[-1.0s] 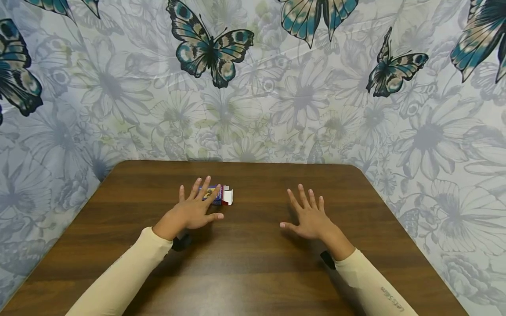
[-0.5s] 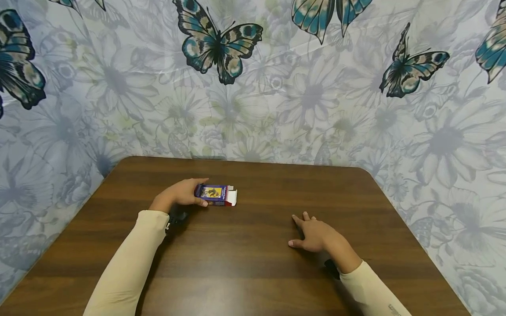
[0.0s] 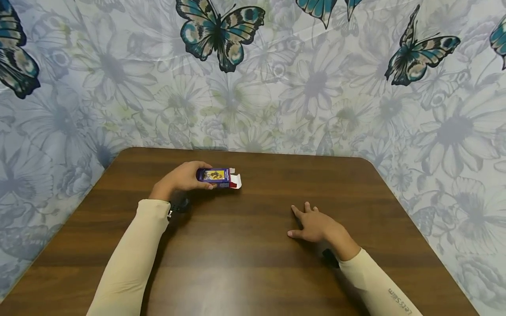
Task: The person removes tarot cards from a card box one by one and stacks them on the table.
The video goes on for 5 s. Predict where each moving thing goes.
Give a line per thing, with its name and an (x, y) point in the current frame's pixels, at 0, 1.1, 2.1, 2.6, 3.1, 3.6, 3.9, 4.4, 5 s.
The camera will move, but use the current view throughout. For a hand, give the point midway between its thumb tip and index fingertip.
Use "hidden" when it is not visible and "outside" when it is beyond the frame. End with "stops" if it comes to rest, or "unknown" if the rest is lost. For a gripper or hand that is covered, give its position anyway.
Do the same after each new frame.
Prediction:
purple tarot card box: (215, 176) (220, 163) (220, 168) (218, 167) stops
tarot card with orange wheel: hidden hidden hidden (234, 174) (238, 168) (249, 172) (257, 185) (270, 193) (272, 200)
left hand: (210, 178) (215, 165) (215, 168) unknown
right hand: (289, 222) (238, 171) (236, 182) (247, 181) (263, 171) (273, 162) (276, 171) (283, 182) (281, 178)

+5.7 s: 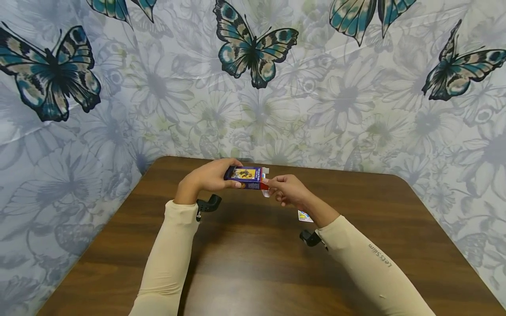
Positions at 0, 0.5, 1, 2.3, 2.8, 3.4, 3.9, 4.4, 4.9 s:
tarot card with yellow-robed figure: hidden (265, 178) (268, 179) (306, 196) (307, 205) (307, 207) (303, 213) stops
right hand: (265, 186) (267, 187) (276, 186) (312, 184) (312, 194) (311, 197) (288, 179) (260, 187) (264, 188)

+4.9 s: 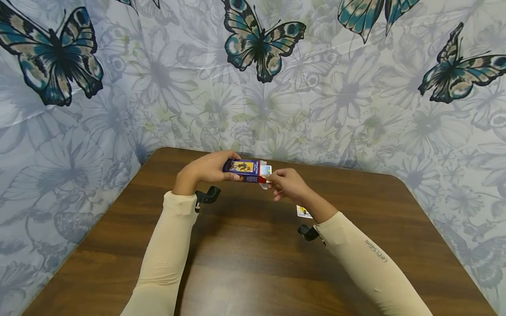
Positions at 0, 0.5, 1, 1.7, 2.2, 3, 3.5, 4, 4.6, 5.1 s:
tarot card with pale sky, red and green picture: (266, 172) (269, 171) (284, 179) (306, 202) (305, 204) (305, 211) stops
right hand: (266, 181) (278, 177) (294, 169) (311, 189) (310, 193) (279, 168) (261, 180) (260, 184) (266, 187) (269, 183)

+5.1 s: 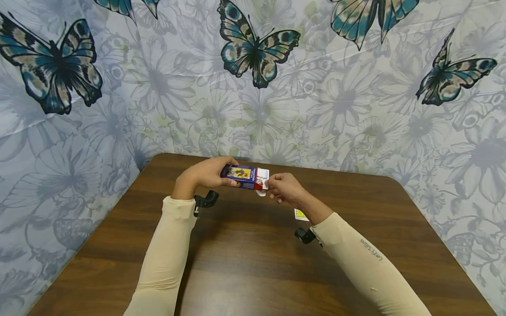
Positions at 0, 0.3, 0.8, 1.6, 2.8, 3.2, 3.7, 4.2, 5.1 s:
tarot card with red-robed figure: (263, 177) (266, 176) (270, 171) (290, 186) (303, 206) stops
tarot card with colorful figure on yellow-green: hidden hidden hidden hidden (262, 177) (262, 176) (262, 175) (268, 177) (296, 188)
right hand: (266, 186) (273, 182) (282, 170) (296, 171) (307, 197) (289, 179) (265, 184) (280, 183) (304, 178)

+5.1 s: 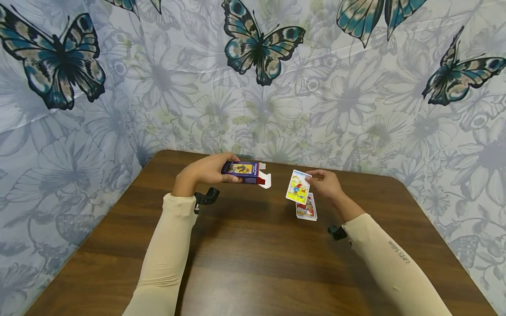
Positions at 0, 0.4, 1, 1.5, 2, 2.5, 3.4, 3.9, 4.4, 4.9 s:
tarot card with colorful figure on yellow-green: (299, 187) (306, 200) (306, 204) (306, 206) (306, 206) (306, 206) (306, 206) hidden hidden hidden
tarot card with red, white and green picture: hidden hidden hidden hidden hidden (267, 175) (287, 182) (305, 198) (306, 203) (305, 208)
right hand: (306, 177) (309, 188) (309, 193) (271, 171) (258, 183) (269, 183) (292, 170) (309, 186) (309, 191) (305, 187)

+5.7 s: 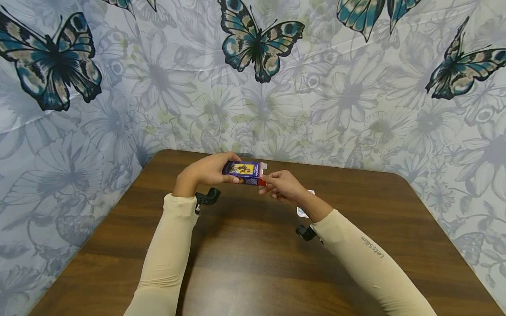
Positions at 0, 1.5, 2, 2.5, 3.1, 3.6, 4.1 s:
white tarot card with red wand: hidden (282, 176) (304, 196) (305, 202) (304, 208) stops
right hand: (260, 181) (299, 172) (309, 181) (308, 191) (295, 178) (260, 177) (260, 183)

